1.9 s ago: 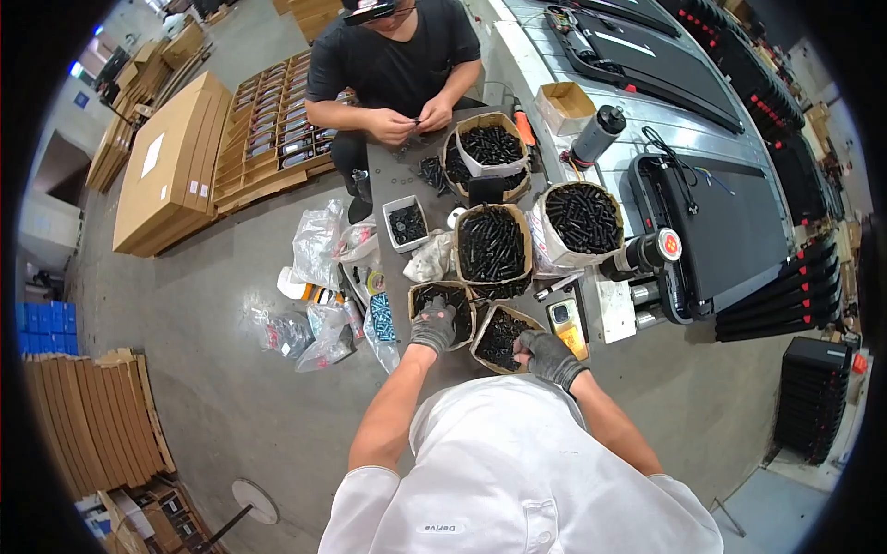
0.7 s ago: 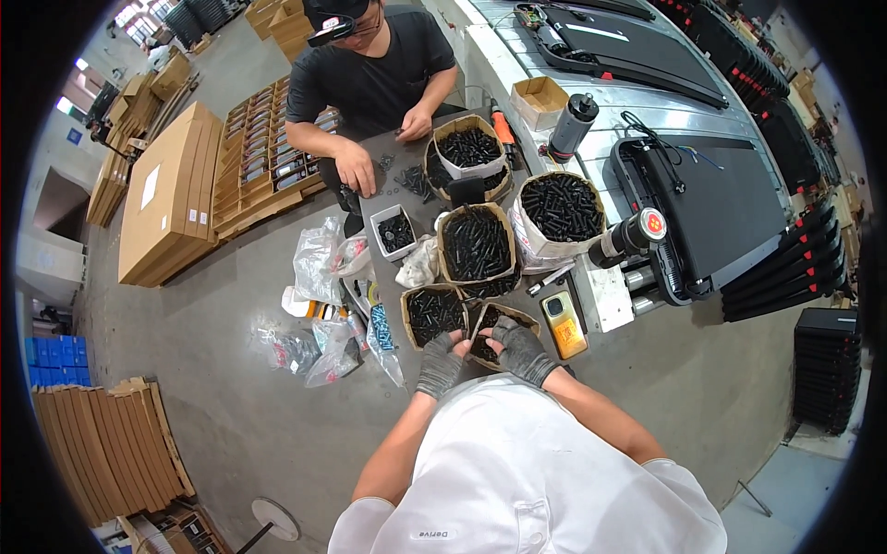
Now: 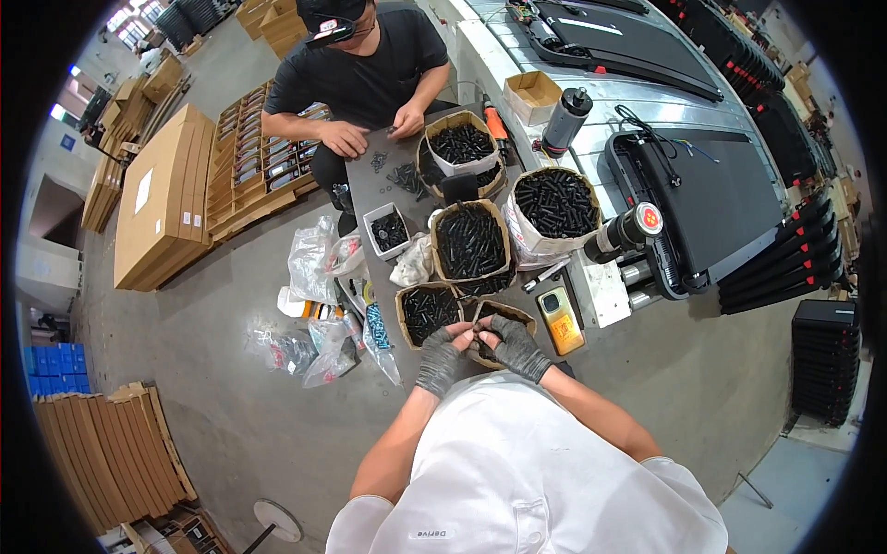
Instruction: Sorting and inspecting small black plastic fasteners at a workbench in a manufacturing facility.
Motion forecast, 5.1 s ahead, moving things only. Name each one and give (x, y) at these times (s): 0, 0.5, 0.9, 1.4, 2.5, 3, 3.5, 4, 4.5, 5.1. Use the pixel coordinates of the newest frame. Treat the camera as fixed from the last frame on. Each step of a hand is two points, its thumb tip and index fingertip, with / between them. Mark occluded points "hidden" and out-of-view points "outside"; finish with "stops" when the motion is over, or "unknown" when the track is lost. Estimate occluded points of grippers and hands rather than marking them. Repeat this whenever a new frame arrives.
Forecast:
black bolts: (474, 330) (470, 317) (475, 319) (438, 336) (471, 338) (475, 337) (473, 337) (471, 338) (476, 335) (482, 324)
left hand: (469, 333)/(470, 326) (468, 318)/(469, 313) (475, 321)/(475, 311) (439, 334)/(440, 327) (468, 338)/(471, 331) (470, 338)/(472, 332) (468, 339)/(469, 331) (467, 338)/(469, 332) (474, 337)/(476, 331) (480, 329)/(478, 320)
right hand: (481, 336)/(480, 327) (477, 325)/(476, 319) (484, 319)/(483, 316) (491, 342)/(493, 318) (512, 330)/(499, 329) (520, 340)/(496, 326) (510, 342)/(497, 330) (513, 332)/(502, 330) (512, 330)/(502, 332) (506, 334)/(494, 331)

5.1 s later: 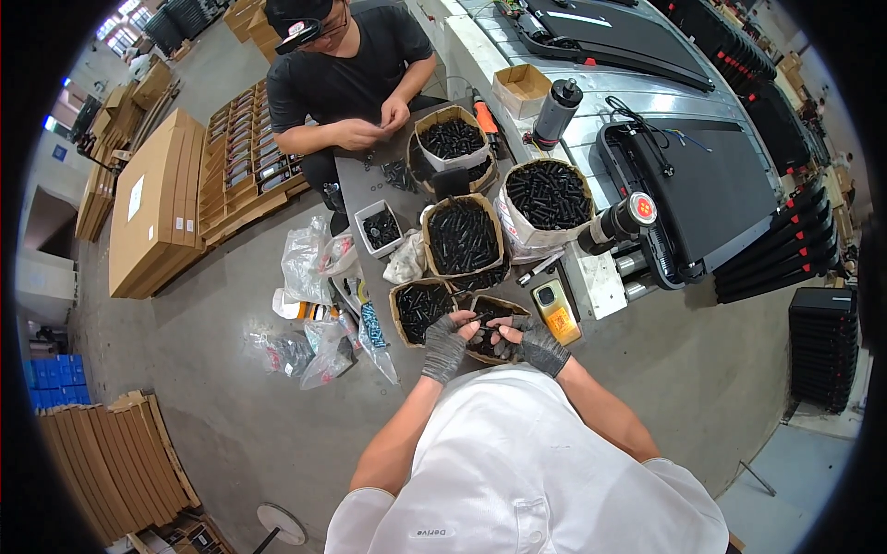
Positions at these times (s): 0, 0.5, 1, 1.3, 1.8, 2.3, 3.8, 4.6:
left hand: (476, 324)/(474, 315) (480, 323)/(476, 315) (480, 322)/(478, 314) (481, 322)/(483, 316) (482, 327)/(487, 319) (486, 328)/(492, 320) (485, 327)/(491, 322) (478, 323)/(484, 318)
right hand: (503, 328)/(490, 326) (503, 326)/(489, 322) (503, 329)/(492, 317) (501, 328)/(491, 317) (509, 318)/(504, 315) (505, 320)/(497, 314) (507, 326)/(503, 324) (510, 318)/(504, 314)

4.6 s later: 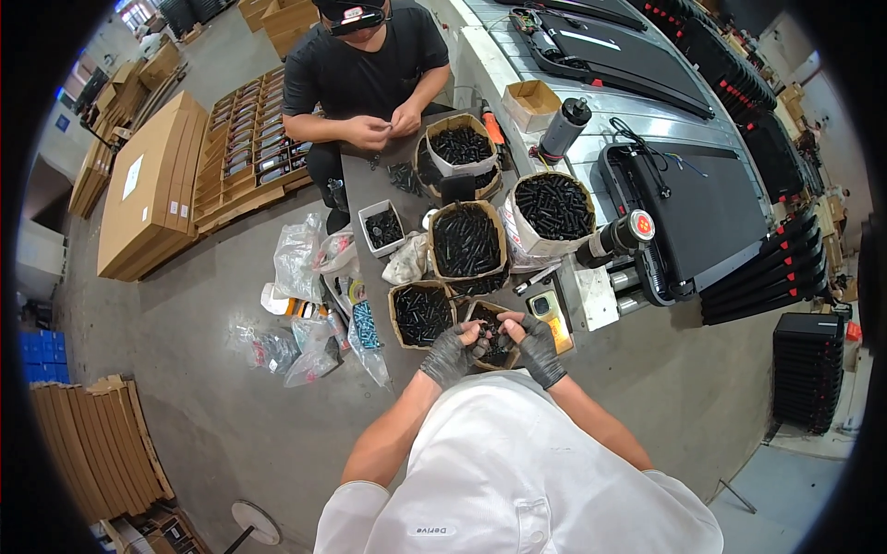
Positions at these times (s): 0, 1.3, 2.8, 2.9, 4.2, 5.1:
black bolts: (484, 327) (480, 327) (489, 313) (490, 312) (462, 211) hidden
left hand: (476, 328)/(481, 323) (474, 330)/(477, 323) (484, 320)/(484, 310) (484, 320)/(484, 309) (434, 335)/(435, 328) (438, 327)/(437, 306)
right hand: (508, 324)/(501, 320) (504, 335)/(501, 333) (493, 330)/(497, 317) (493, 328)/(497, 315) (465, 211)/(461, 204) (504, 350)/(502, 340)

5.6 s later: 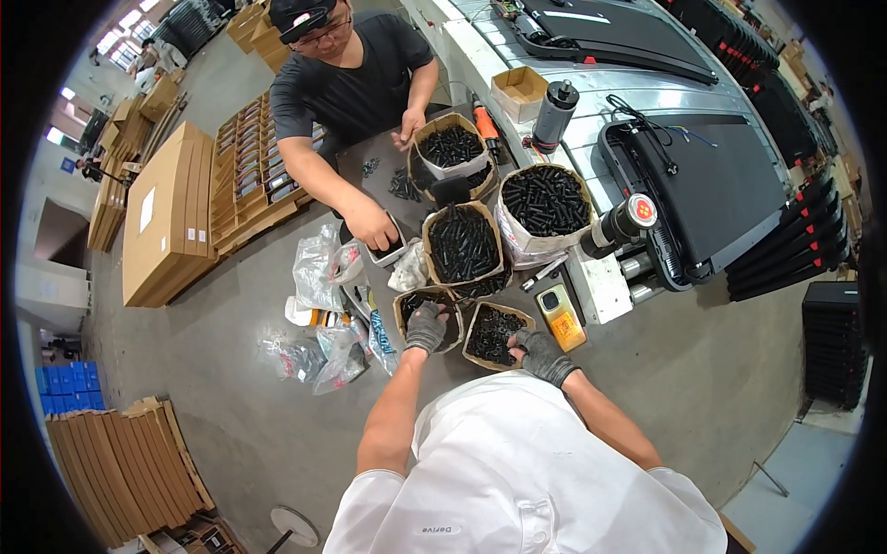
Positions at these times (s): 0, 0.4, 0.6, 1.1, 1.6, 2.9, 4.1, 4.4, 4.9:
black bolts: (441, 313) (424, 323) (424, 321) (441, 338) (459, 345) (457, 347) (475, 336) (480, 335) (483, 330)
left hand: (444, 315)/(441, 307) (423, 322)/(424, 314) (422, 323)/(421, 313) (440, 340)/(439, 332) (460, 346)/(461, 340) (454, 349)/(454, 344) (473, 340)/(472, 333) (478, 341)/(477, 333) (479, 335)/(477, 328)
right hand: (512, 351)/(511, 343) (511, 342)/(508, 336) (503, 342)/(495, 324) (492, 340)/(483, 331) (517, 338)/(498, 328) (501, 335)/(488, 328) stops

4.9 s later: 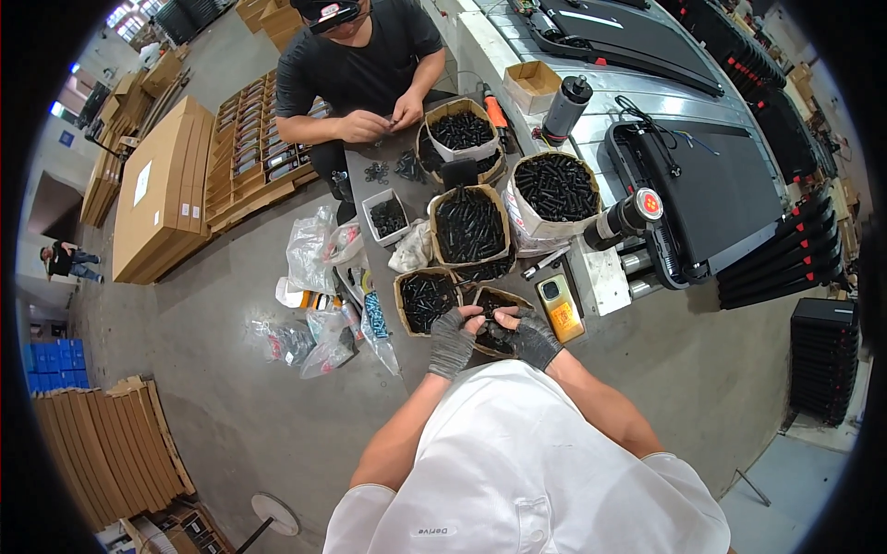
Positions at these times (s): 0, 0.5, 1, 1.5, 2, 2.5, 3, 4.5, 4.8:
black bolts: (485, 314) (485, 311) (468, 311) (469, 319) (459, 322) (454, 332) (462, 330) (475, 322) (476, 316)
left hand: (481, 319)/(479, 312) (479, 315)/(477, 307) (466, 309)/(469, 305) (467, 317)/(471, 316) (454, 318)/(459, 320) (450, 329)/(456, 328) (462, 327)/(464, 328) (474, 320)/(476, 322) (471, 314)/(473, 315)
right hand: (501, 315)/(495, 313) (494, 315)/(489, 310) (510, 311)/(492, 304) (530, 325)/(500, 304) (511, 329)/(495, 309) (485, 336)/(479, 323) (505, 319)/(495, 316) (502, 331)/(502, 317) (497, 332)/(497, 317)

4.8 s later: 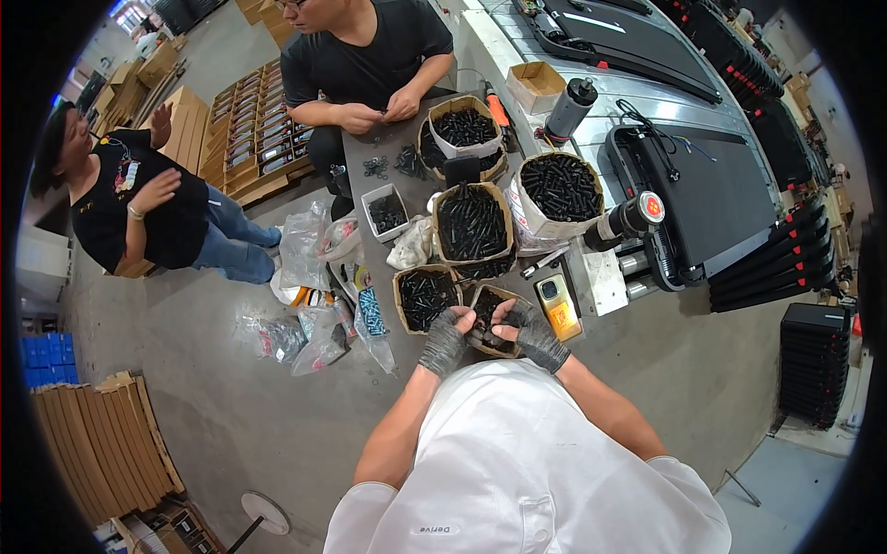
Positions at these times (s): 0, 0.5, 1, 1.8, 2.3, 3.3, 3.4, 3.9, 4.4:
black bolts: (477, 314) (484, 315) (486, 315) (485, 309) (489, 300) (457, 198) (458, 197) hidden hidden
left hand: (472, 312)/(473, 313) (477, 316)/(480, 318) (476, 314)/(480, 318) (480, 309)/(485, 305) (487, 310)/(488, 292) (434, 328)/(434, 320) (433, 327)/(432, 319) (421, 313)/(417, 294) (435, 296)/(428, 278)
right hand: (498, 330)/(499, 316) (499, 320)/(499, 310) (498, 318)/(493, 313) (490, 317)/(490, 305) (496, 301)/(493, 292) (464, 198)/(460, 195) (465, 196)/(460, 192) (482, 250)/(484, 241) (506, 340)/(507, 335)

